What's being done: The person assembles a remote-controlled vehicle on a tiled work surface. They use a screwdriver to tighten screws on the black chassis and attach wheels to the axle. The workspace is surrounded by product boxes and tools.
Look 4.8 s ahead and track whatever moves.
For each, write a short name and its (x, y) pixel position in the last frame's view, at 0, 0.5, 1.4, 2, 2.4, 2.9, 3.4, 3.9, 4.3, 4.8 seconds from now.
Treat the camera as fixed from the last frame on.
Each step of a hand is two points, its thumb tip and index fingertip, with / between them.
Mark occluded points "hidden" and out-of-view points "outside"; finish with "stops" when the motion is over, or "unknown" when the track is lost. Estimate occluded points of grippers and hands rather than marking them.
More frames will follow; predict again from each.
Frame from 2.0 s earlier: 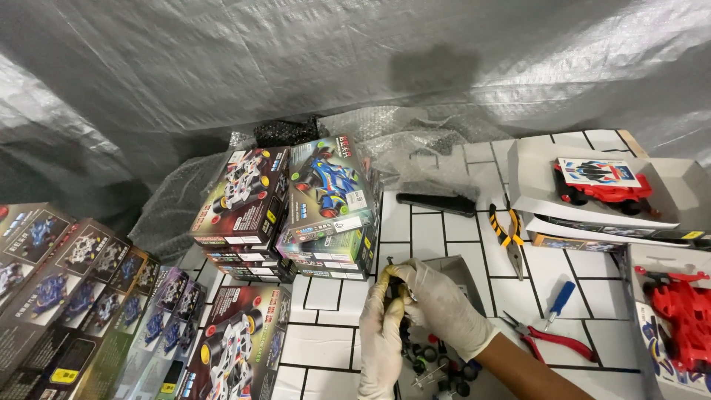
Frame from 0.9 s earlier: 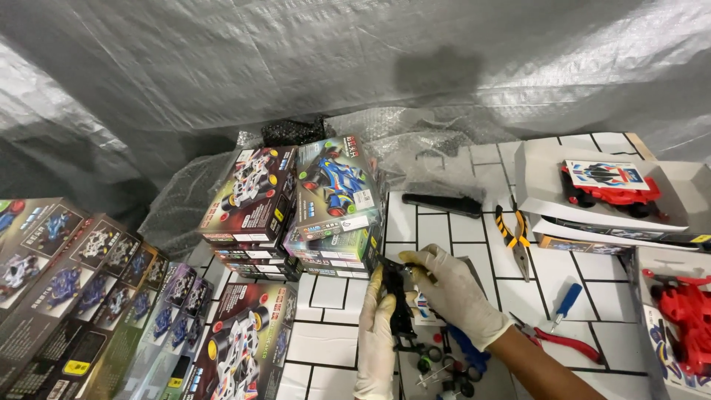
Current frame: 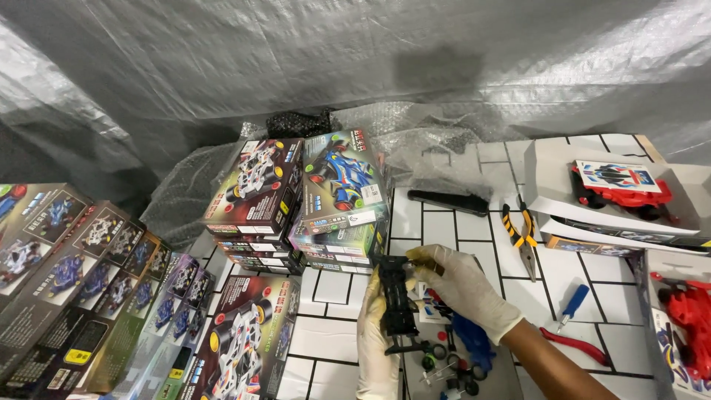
black toy car chassis: (397, 303) (393, 303) (408, 302) (408, 301) (405, 302) (383, 301) (398, 299) (412, 299) (427, 292) (427, 309)
left hand: (395, 288)/(393, 260) (383, 292)/(383, 265) (405, 305)/(398, 276) (406, 302)/(400, 279) (403, 303)/(398, 278) (363, 300)/(368, 276) (374, 303)/(380, 283) (400, 300)/(394, 280) (400, 304)/(399, 286) (419, 318)/(414, 309)
right hand: (417, 270)/(408, 255) (421, 267)/(414, 260) (413, 283)/(413, 274) (410, 280)/(411, 272) (410, 278)/(410, 274) (417, 274)/(414, 271) (415, 293)/(410, 282) (419, 293)/(421, 289) (435, 284)/(436, 280) (437, 281)/(437, 275)

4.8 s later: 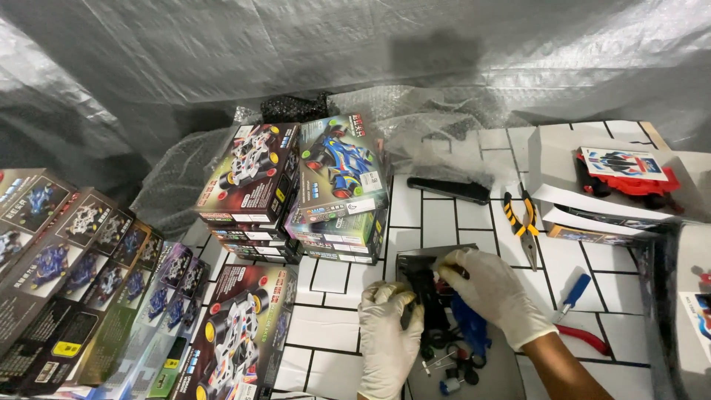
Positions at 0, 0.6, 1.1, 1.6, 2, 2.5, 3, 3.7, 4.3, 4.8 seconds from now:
left hand: (421, 309)/(415, 299) (426, 311)/(433, 296) (428, 318)/(422, 296) (422, 334)/(418, 301) (430, 350)/(418, 320) (430, 360)/(420, 345) (426, 359)/(421, 332) (425, 350)/(418, 337) (415, 335)/(408, 311) (400, 329)/(406, 310)
right hand: (439, 270)/(439, 265) (434, 282)/(437, 270) (439, 282)/(440, 268) (436, 289)/(438, 262) (441, 283)/(441, 262) (439, 281)/(439, 261) (434, 279)/(439, 261) (444, 263)/(441, 258) (473, 282)/(469, 269) (490, 305)/(501, 282)

